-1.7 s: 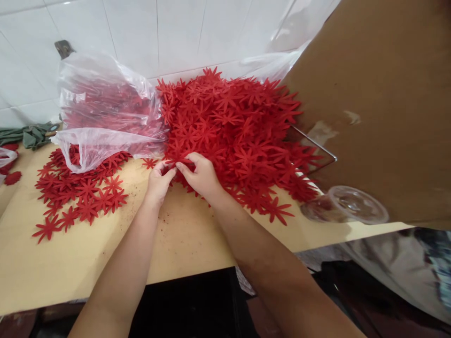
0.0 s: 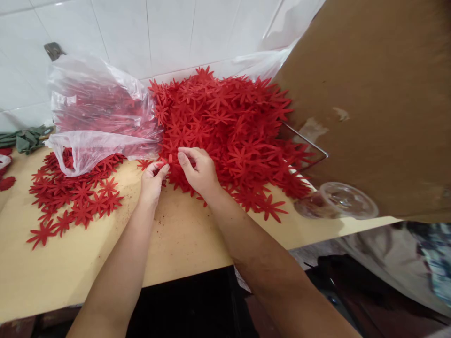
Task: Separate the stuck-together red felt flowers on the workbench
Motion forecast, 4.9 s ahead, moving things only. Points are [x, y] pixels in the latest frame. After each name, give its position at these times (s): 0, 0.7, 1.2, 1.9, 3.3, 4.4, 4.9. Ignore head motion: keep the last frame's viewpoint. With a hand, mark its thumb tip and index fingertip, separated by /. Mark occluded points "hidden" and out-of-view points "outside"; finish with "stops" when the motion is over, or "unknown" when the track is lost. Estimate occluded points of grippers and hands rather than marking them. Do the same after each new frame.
stack of red felt flowers: [168, 163] [171, 168] [170, 167] [171, 166] [180, 161] [175, 164] [174, 160]
left hand: [171, 164]/[166, 167] [169, 165]/[164, 169] [170, 164]/[167, 167] [172, 163]/[171, 168] [164, 162]/[171, 159] [176, 167]/[174, 162] [160, 160]/[156, 155]
right hand: [178, 156]/[175, 154] [206, 141]/[213, 132] [171, 165]/[171, 167] [171, 163]/[179, 170] [185, 155]/[195, 165] [176, 160]/[174, 170] [175, 159]/[184, 168]

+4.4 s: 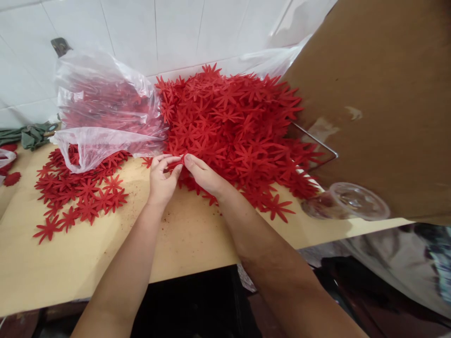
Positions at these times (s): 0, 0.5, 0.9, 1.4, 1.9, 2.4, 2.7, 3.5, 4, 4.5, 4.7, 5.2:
stack of red felt flowers: [182, 161] [181, 157] [183, 158] [185, 158] [181, 159] [177, 161] [187, 156] [174, 163] [200, 137] hidden hidden hidden
left hand: [183, 164]/[180, 159] [166, 157]/[162, 152] [182, 164]/[180, 155] [167, 166]/[163, 152] [183, 166]/[178, 153] [166, 161]/[164, 153] [168, 166]/[170, 156] [167, 162]/[166, 160] [153, 163]/[154, 160] [183, 176]/[173, 160] [193, 186]/[193, 167] [182, 179]/[191, 171]
right hand: [184, 157]/[181, 168] [183, 155]/[191, 165] [185, 154]/[186, 168] [183, 159]/[185, 162] [185, 155]/[186, 166] [183, 160]/[188, 168] [188, 149]/[199, 161] [177, 164]/[183, 168] [204, 142]/[207, 143] [225, 179]/[256, 162] [196, 188]/[222, 162] [212, 157]/[209, 152]

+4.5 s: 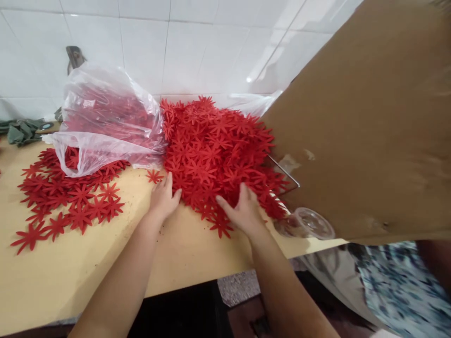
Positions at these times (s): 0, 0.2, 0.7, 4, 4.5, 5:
clump of stuck red felt flowers: hidden hidden hidden [107, 184] [134, 190] [160, 177]
left hand: [179, 190]/[170, 173] [188, 200]/[189, 182] [179, 193]/[187, 186] [185, 203]/[192, 197] unknown
right hand: [216, 197]/[242, 183] [190, 202]/[214, 180] [206, 175]/[204, 170] [109, 192]/[112, 181] [132, 183]/[132, 177] [166, 181]/[167, 174]

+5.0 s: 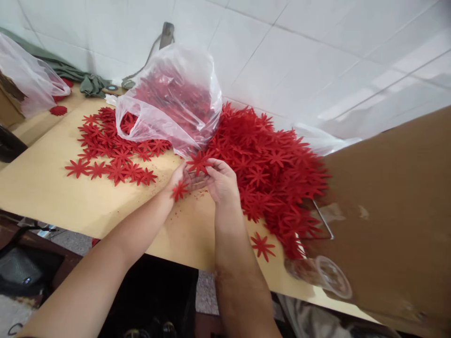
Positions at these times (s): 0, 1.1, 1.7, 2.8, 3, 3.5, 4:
clump of stuck red felt flowers: [199, 163] [191, 170] [201, 167] [203, 181] [188, 182] [193, 181] [198, 179]
left hand: [188, 163]/[206, 167] [184, 153]/[195, 170] [198, 156]/[203, 175] [204, 194]/[221, 181] [194, 173]/[203, 165] [201, 169]/[212, 164] [199, 161]/[207, 153]
right hand: [205, 168]/[209, 162] [200, 211]/[196, 211] [209, 161]/[206, 158] [216, 165]/[203, 160] [195, 171]/[189, 160] [210, 166]/[201, 163] [204, 160]/[196, 151]

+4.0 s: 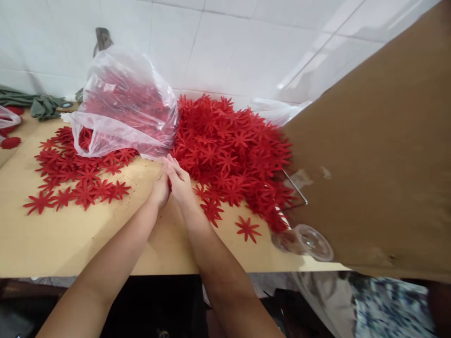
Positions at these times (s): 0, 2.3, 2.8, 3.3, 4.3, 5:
right hand: [167, 165]/[160, 156] [168, 170]/[165, 155] [167, 167]/[167, 143] [169, 167]/[165, 146] [177, 166]/[181, 140] [169, 167]/[171, 145]

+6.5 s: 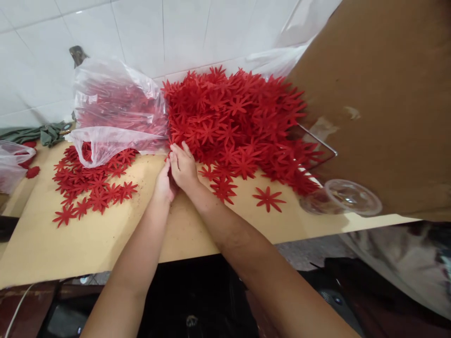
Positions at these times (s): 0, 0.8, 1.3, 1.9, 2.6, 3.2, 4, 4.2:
clump of stuck red felt flowers: [171, 171] [176, 166] [176, 166] [179, 171] [184, 166] [180, 172] [191, 171] [193, 174]
left hand: [169, 158]/[179, 153] [165, 156]/[178, 158] [166, 156]/[179, 157] [170, 159]/[181, 159] [177, 158]/[185, 160] [178, 170]/[178, 162] [197, 168]/[193, 164] [202, 171]/[196, 168]
right hand: [172, 154]/[169, 147] [348, 187]/[335, 189] [331, 193]/[345, 196] [298, 168]/[292, 168] [183, 163]/[182, 158] [199, 152]/[199, 158] stops

